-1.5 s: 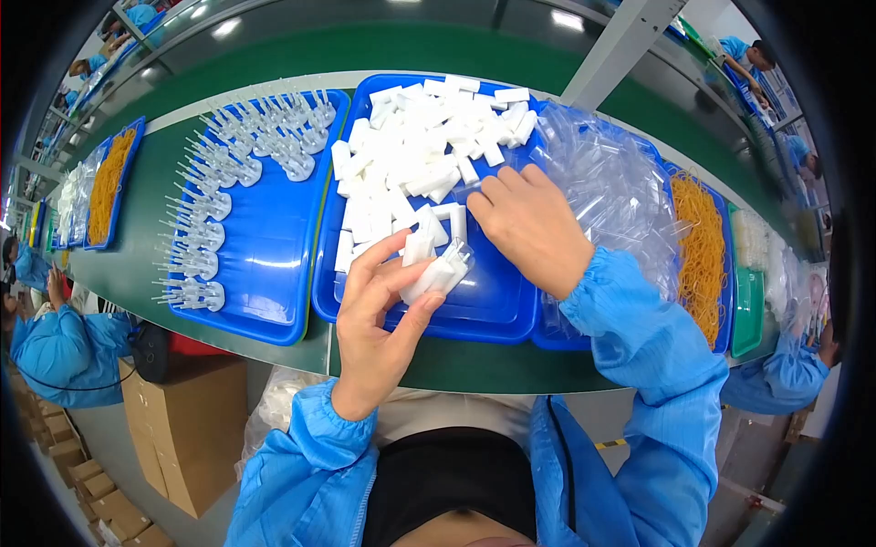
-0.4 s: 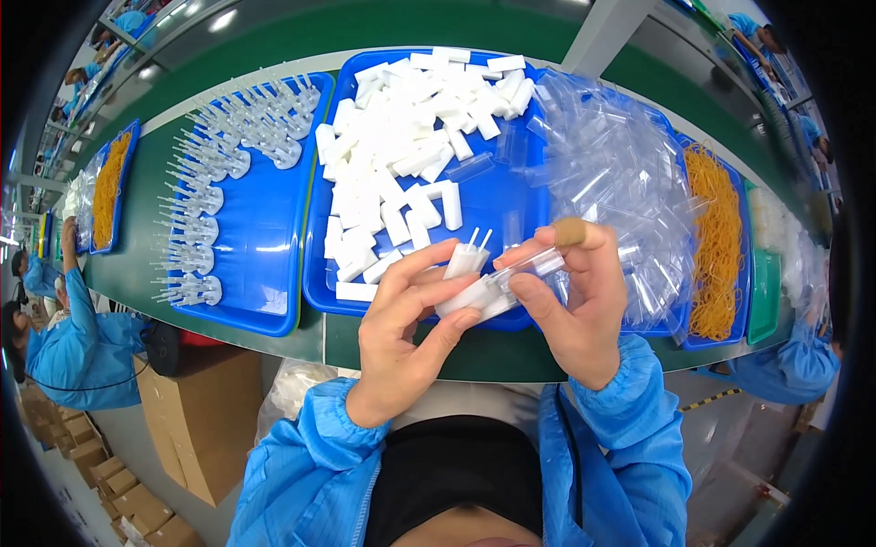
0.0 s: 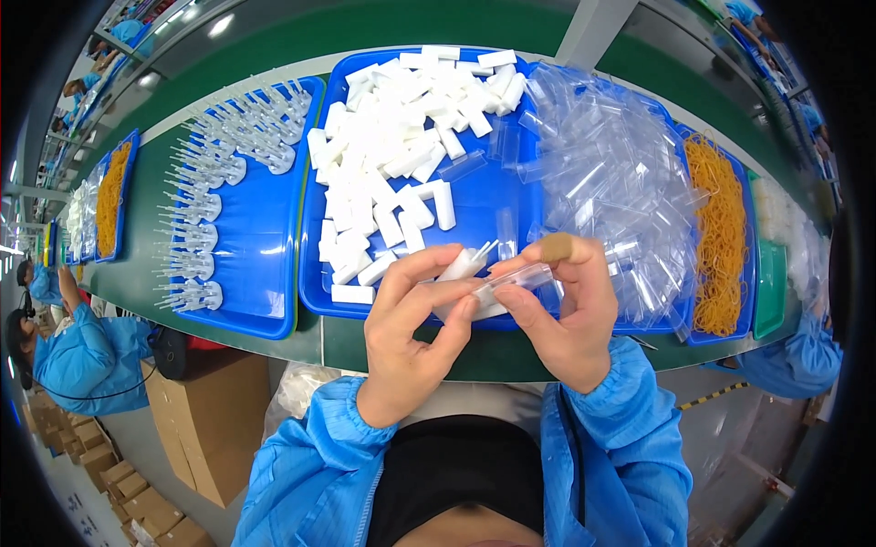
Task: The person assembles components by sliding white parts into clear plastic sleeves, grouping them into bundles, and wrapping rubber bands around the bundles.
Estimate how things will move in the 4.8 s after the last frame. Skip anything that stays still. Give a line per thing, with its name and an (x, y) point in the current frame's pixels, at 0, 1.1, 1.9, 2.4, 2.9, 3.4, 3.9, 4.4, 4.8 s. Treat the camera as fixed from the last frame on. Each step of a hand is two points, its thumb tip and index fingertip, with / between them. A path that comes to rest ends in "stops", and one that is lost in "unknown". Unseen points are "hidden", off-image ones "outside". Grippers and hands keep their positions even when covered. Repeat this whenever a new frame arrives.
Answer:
pronged holder filled with white parts (bundle): (469, 284) (454, 262) (463, 261) (474, 266) (466, 273) (407, 247) (458, 278) (481, 285) (479, 285)
clear plastic sleeve: (513, 283) (474, 252) (476, 263) hidden hidden hidden hidden hidden hidden
clear plastic sleeve: (506, 232) hidden hidden hidden hidden hidden (520, 241) (536, 263) (533, 268)
left hand: (470, 303)/(471, 281) (462, 299)/(453, 244) (459, 295)/(464, 245) (467, 296)/(446, 236) (466, 290)/(463, 248) (423, 278)/(405, 243) (467, 314)/(461, 278) (480, 308)/(481, 281) (483, 304)/(487, 284)
right hand: (498, 293)/(528, 248) (475, 300)/(485, 203) (480, 294)/(461, 208) (476, 306)/(462, 221) (475, 310)/(476, 238) (502, 241)/(483, 203) (503, 259)/(523, 185) (518, 278)/(549, 222) (517, 276)/(549, 232)

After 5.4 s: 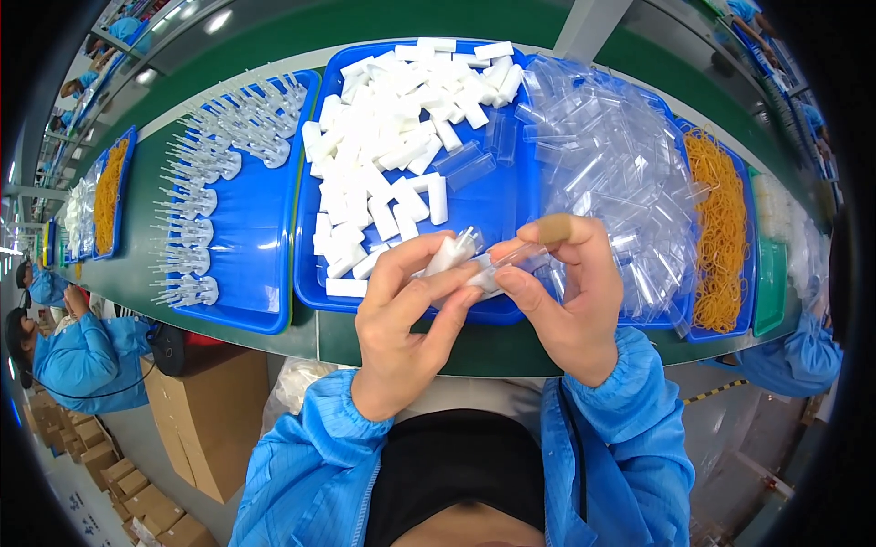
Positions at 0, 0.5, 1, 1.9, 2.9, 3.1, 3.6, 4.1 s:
pronged holder filled with white parts (bundle): (463, 267) (448, 253) (470, 255) (405, 238) (461, 269) (458, 268) (460, 272) (457, 264)
clear plastic sleeve: (513, 264) (474, 244) (486, 251) hidden hidden hidden hidden hidden
clear plastic sleeve: (471, 172) (471, 172) (471, 172) hidden (526, 229) (511, 245) (506, 274) (488, 262)
left hand: (468, 292)/(471, 266) (452, 286)/(446, 242) (472, 298)/(447, 235) (414, 268)/(404, 231) (464, 299)/(463, 264) (464, 299)/(461, 261) (462, 289)/(467, 260) (465, 296)/(463, 254)
right hand: (499, 275)/(528, 227) (489, 279)/(493, 199) (488, 288)/(498, 211) (488, 199)/(472, 181) (521, 229)/(541, 182) (507, 249)/(526, 201) (493, 277)/(525, 232) (484, 271)/(496, 226)

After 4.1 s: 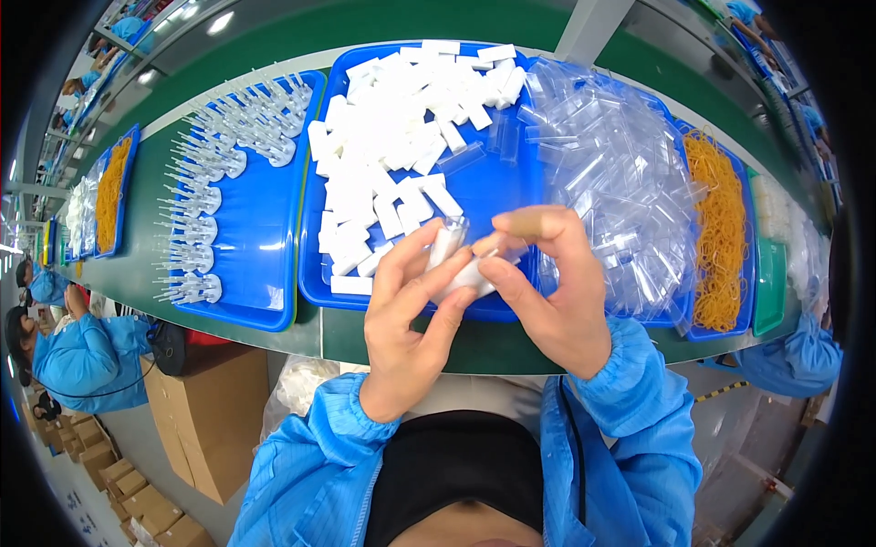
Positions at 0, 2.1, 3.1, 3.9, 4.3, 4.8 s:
pronged holder filled with white parts (bundle): (461, 263) (442, 298) (467, 267) (501, 351) (461, 393) (497, 360)
yellow rubber band: hidden hidden (764, 233) (497, 315) (582, 317) (542, 331)
left hand: (469, 294)/(468, 253) (497, 334)/(485, 256) (532, 292)/(507, 263) (521, 380)/(513, 347) (525, 408)/(535, 373) (520, 360)/(542, 280)
right hand: (489, 269)/(501, 225) (464, 351)/(440, 286) (773, 251)/(769, 244) (504, 397)/(501, 318) (725, 290)/(710, 191) (509, 398)/(545, 306)

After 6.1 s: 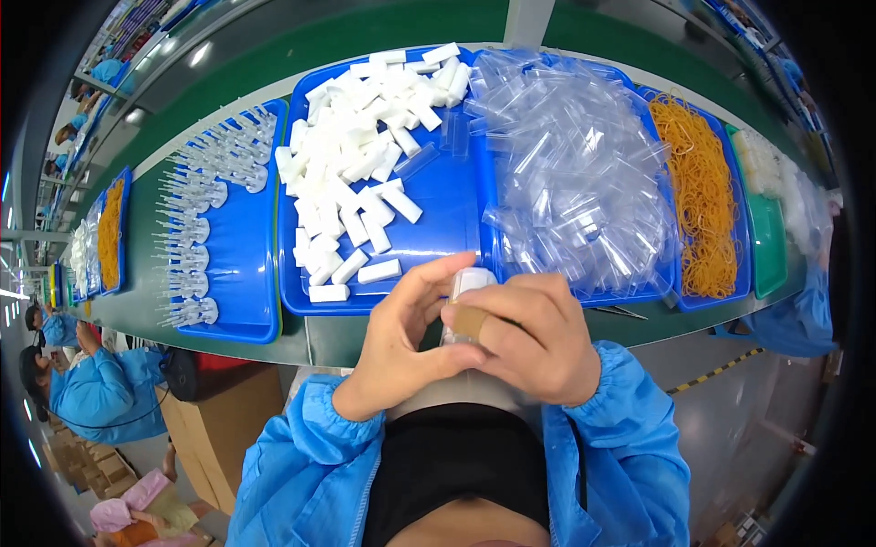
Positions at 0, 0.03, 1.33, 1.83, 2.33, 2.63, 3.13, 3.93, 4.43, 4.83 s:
pronged holder filled with white parts (bundle): (469, 301) (468, 304) (484, 323) (477, 315) (489, 305) (525, 291) (774, 232) hidden hidden hidden
yellow rubber band: hidden hidden (483, 319) (477, 308) (492, 305) (521, 294) (774, 232) hidden hidden hidden
left hand: (479, 364)/(457, 245) (479, 362)/(463, 252) (473, 359)/(477, 273) (472, 358)/(457, 263) (460, 349)/(465, 272) (455, 317)/(449, 257) (368, 234)/(375, 218) (375, 415)/(370, 422) (216, 307)/(201, 299) (209, 322)/(200, 312)
right hand: (481, 339)/(463, 302) (477, 343)/(459, 308) (491, 315)/(483, 249) (490, 364)/(489, 267) (511, 326)/(517, 244) (562, 289)/(553, 234) (777, 232)/(787, 227) (779, 219)/(786, 207) (646, 260)/(640, 237) (568, 225)/(557, 208)

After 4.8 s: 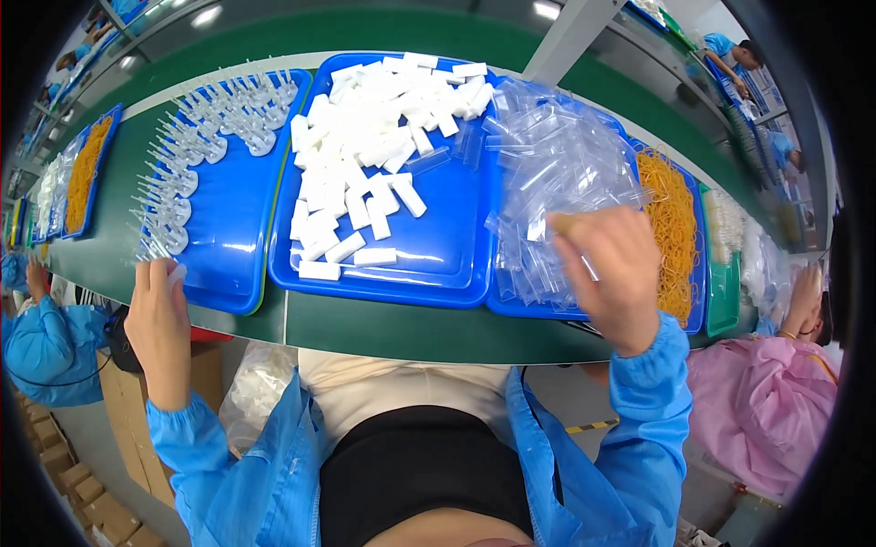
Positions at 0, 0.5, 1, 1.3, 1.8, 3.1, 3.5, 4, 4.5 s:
clear pronged holder: (164, 267) (337, 251) (378, 251) (388, 265) (389, 274) (374, 283) (360, 280) (352, 264) (359, 255)
white rectangular part: (375, 256) (399, 240) (432, 219) (439, 226) (445, 231) (399, 274) (388, 273) (375, 258) (382, 248)
white rectangular part: (409, 198) (409, 198) (409, 198) (409, 198) (409, 198) (409, 198) (409, 198) (415, 187) (435, 204)
left hand: (177, 282)/(170, 269) (335, 269)/(332, 252) (384, 280)/(387, 265) (393, 298)/(397, 284) (382, 316)/(398, 297) (373, 313)/(372, 290) (367, 310)/(375, 282) (362, 296)/(364, 268) (367, 287)/(373, 261)
right hand: (564, 239)/(561, 222) (395, 249)/(386, 241) (426, 237)/(428, 201) (427, 238)/(431, 199) (453, 236)/(442, 202) (428, 269)/(407, 253) (437, 221)/(431, 205) (418, 204)/(422, 173) (443, 204)/(427, 183)

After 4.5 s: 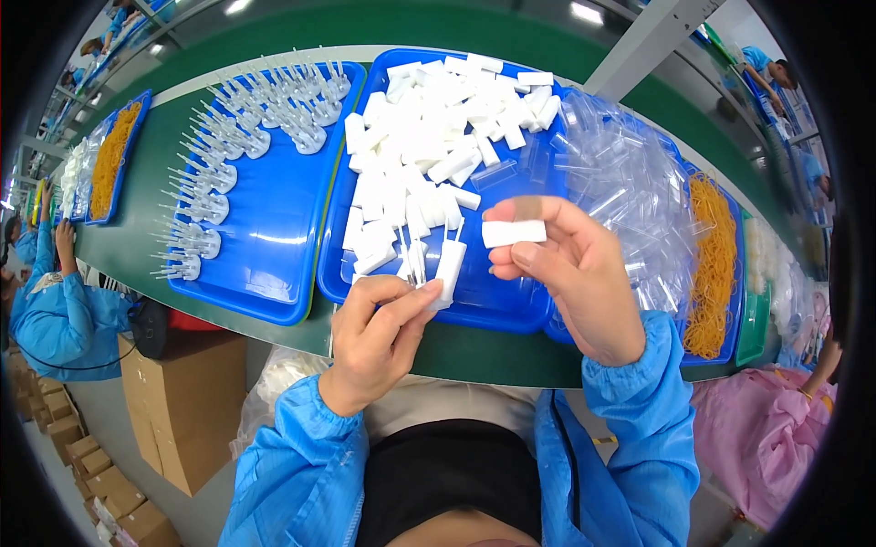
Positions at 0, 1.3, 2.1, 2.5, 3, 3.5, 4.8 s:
clear pronged holder: (427, 280) (448, 303) (406, 286) (403, 279) (401, 278) (459, 311) (422, 290)
white rectangular part: (448, 271) (484, 304) (428, 275) (416, 266) (416, 264) (483, 306) (439, 281)
white rectangular part: (513, 232) (479, 288) (413, 266) (402, 262) (401, 260) (456, 299) (432, 276)
white rectangular part: (450, 208) (450, 208) (451, 206) (443, 234) (475, 227) (518, 218) hidden
left hand: (424, 306)/(437, 283) (429, 346)/(471, 323) (409, 309)/(411, 299) (403, 301)/(413, 294) (403, 301)/(414, 293) (445, 356)/(476, 338) (423, 315)/(435, 306)
right hand: (520, 233)/(502, 206) (505, 271)/(476, 246) (462, 221)/(452, 179) (457, 242)/(458, 221) (459, 247)/(442, 232) (540, 207)/(517, 185) (503, 239)/(492, 225)

